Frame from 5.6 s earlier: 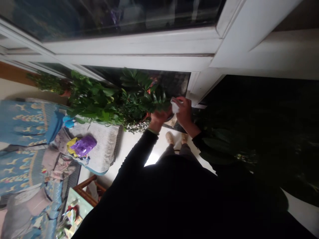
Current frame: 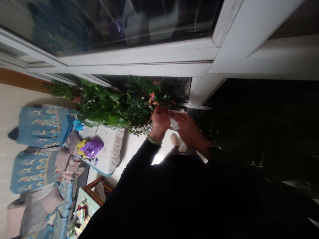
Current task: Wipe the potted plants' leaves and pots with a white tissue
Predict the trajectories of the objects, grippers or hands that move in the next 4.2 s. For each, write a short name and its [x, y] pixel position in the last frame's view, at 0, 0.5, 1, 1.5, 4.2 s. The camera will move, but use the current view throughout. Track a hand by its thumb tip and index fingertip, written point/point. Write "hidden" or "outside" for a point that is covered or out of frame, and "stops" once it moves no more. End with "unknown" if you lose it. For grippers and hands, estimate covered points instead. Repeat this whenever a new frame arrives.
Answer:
white tissue: [174, 120] [195, 106] [172, 105] [175, 118] [169, 107]
right hand: [176, 125]/[168, 114] [195, 105]/[189, 106] [173, 108]/[169, 99] [178, 124]/[169, 114] [171, 112]/[165, 102]

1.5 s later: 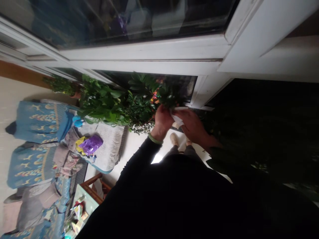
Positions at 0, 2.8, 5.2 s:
white tissue: [177, 118] [172, 106] [168, 120]
right hand: [180, 123]/[171, 113] [173, 111]/[168, 100] [169, 128]/[161, 115]

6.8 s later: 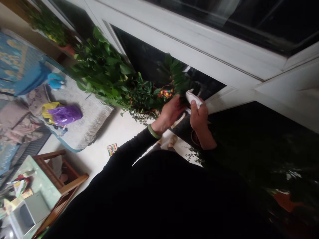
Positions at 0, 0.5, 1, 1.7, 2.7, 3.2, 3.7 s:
white tissue: [194, 99] [184, 104] [184, 114] [186, 104] [201, 94] [186, 101] [202, 108]
right hand: [193, 100]/[188, 95] [180, 112]/[179, 98] [181, 116]/[176, 108] [184, 108]/[183, 95] [200, 99]/[194, 93] [183, 109]/[183, 92] [215, 103]/[202, 104]

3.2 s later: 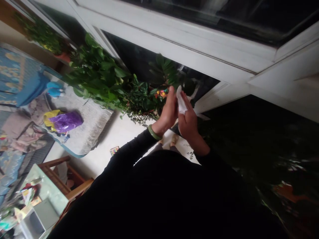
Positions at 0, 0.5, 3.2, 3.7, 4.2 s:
white tissue: [181, 100] [197, 106] [192, 91] [202, 94] [206, 97]
left hand: [169, 85]/[181, 83] [162, 84]/[181, 81] unknown
right hand: [178, 109]/[177, 91] [209, 100]/[197, 102] [192, 94]/[183, 97] [214, 90]/[204, 91] [211, 98]/[207, 97]

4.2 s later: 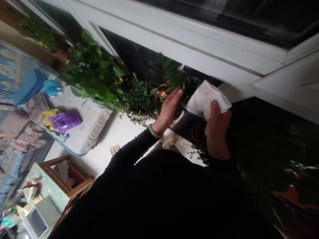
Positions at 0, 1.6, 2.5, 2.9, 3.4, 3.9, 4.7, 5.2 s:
white tissue: [208, 99] [196, 106] [208, 93] [208, 94] [204, 87] [195, 91] [208, 87] [193, 95]
right hand: [213, 100]/[209, 98] [194, 104]/[193, 101] [205, 89]/[208, 87] [203, 90]/[207, 87] [190, 87]/[199, 80] [183, 94]/[193, 86] [196, 84]/[199, 82] [181, 95]/[190, 85]

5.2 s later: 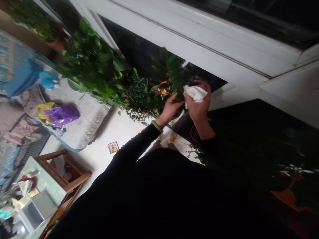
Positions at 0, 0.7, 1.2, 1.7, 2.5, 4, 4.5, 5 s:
white tissue: [195, 94] [209, 85] [197, 91] [205, 85] [192, 90] [195, 94] [195, 92] [200, 87]
right hand: [183, 94]/[193, 84] [198, 82]/[204, 79] [184, 90]/[191, 85] [194, 80]/[193, 79] [183, 90]/[185, 85] [183, 96]/[189, 89] [183, 93]/[189, 89] [190, 84]/[194, 81]

